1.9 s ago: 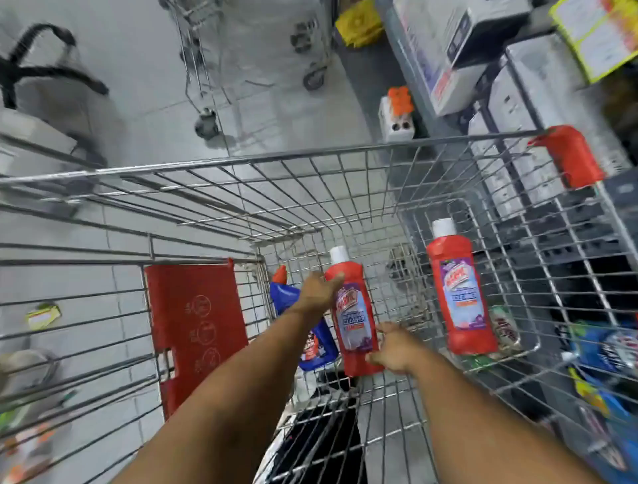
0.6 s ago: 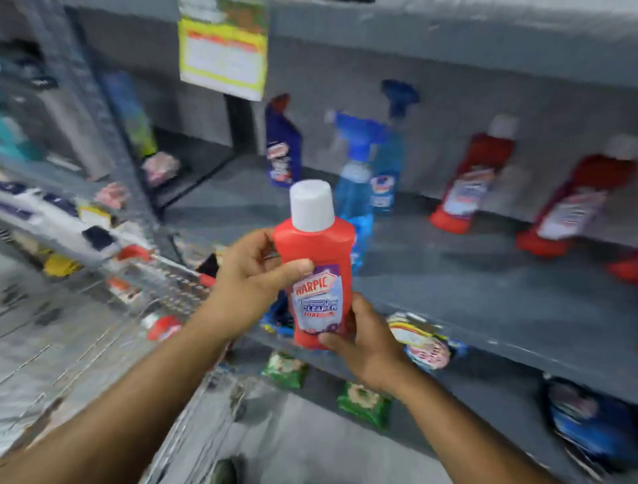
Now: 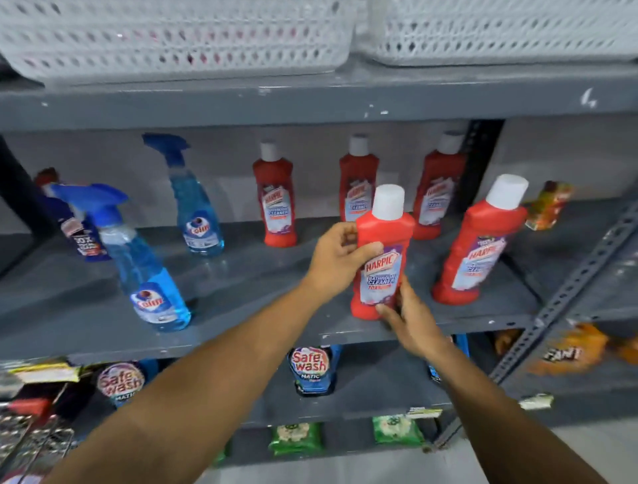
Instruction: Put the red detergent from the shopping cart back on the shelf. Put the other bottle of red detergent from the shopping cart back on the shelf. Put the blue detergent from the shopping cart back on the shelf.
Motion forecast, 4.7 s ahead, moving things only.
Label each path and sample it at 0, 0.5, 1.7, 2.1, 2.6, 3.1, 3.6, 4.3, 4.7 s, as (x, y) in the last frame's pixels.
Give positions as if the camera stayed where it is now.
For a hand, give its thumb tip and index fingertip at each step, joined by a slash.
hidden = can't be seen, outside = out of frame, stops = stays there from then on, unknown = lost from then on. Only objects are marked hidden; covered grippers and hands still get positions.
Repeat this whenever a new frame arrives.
red Harpic bottle with white cap: (382, 257) (394, 251) hidden hidden hidden (379, 271) stops
red Harpic bottle with white cap: outside outside outside outside outside (61, 333) (295, 262) hidden hidden
left hand: (377, 252)/(368, 234) (360, 265)/(345, 239) outside outside outside (57, 354)/(53, 326) (289, 268)/(283, 252) outside outside
right hand: (374, 303)/(388, 270) (384, 299)/(407, 270) outside/(57, 482) outside outside (102, 391)/(101, 334) (295, 313)/(307, 267) (94, 412)/(92, 388) outside

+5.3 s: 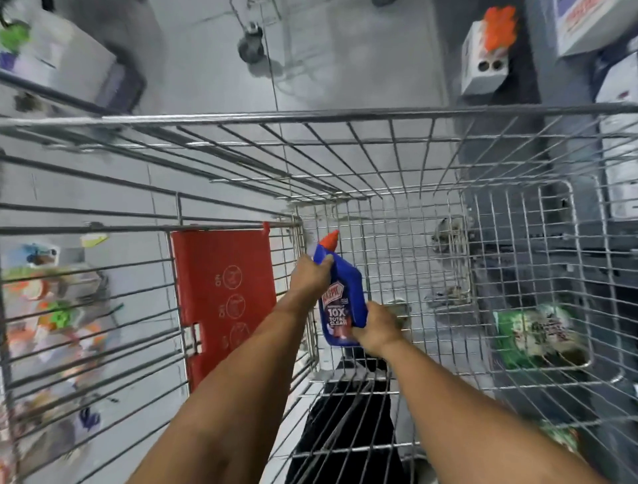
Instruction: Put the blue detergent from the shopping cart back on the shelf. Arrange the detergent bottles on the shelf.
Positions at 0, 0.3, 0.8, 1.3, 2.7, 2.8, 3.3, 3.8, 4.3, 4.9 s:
dark blue Harpic bottle with orange cap: (340, 294) (364, 286) (482, 310) hidden hidden hidden hidden hidden hidden hidden
left hand: (331, 253)/(321, 267) (355, 256)/(355, 265) (568, 406)/(560, 377) unknown
right hand: (338, 335)/(352, 320) (363, 329)/(376, 313) (492, 436)/(519, 376) unknown

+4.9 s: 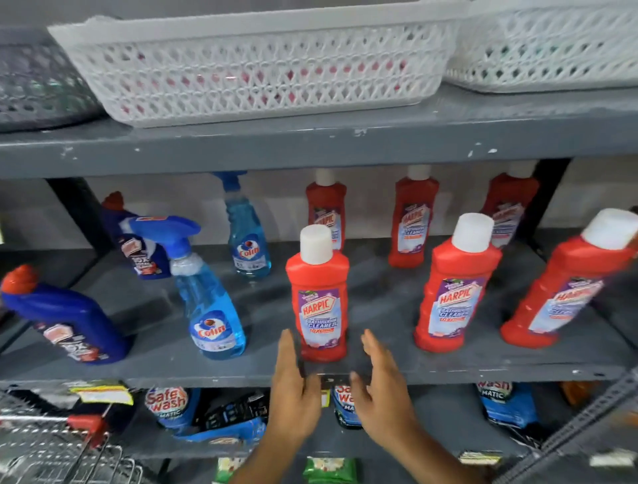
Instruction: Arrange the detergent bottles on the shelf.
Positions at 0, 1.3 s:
red Harpic bottle with white cap: (568, 284) (541, 280)
left hand: (308, 380)/(292, 331) (553, 364)/(552, 324)
right hand: (352, 375)/(362, 333) (558, 361)/(552, 321)

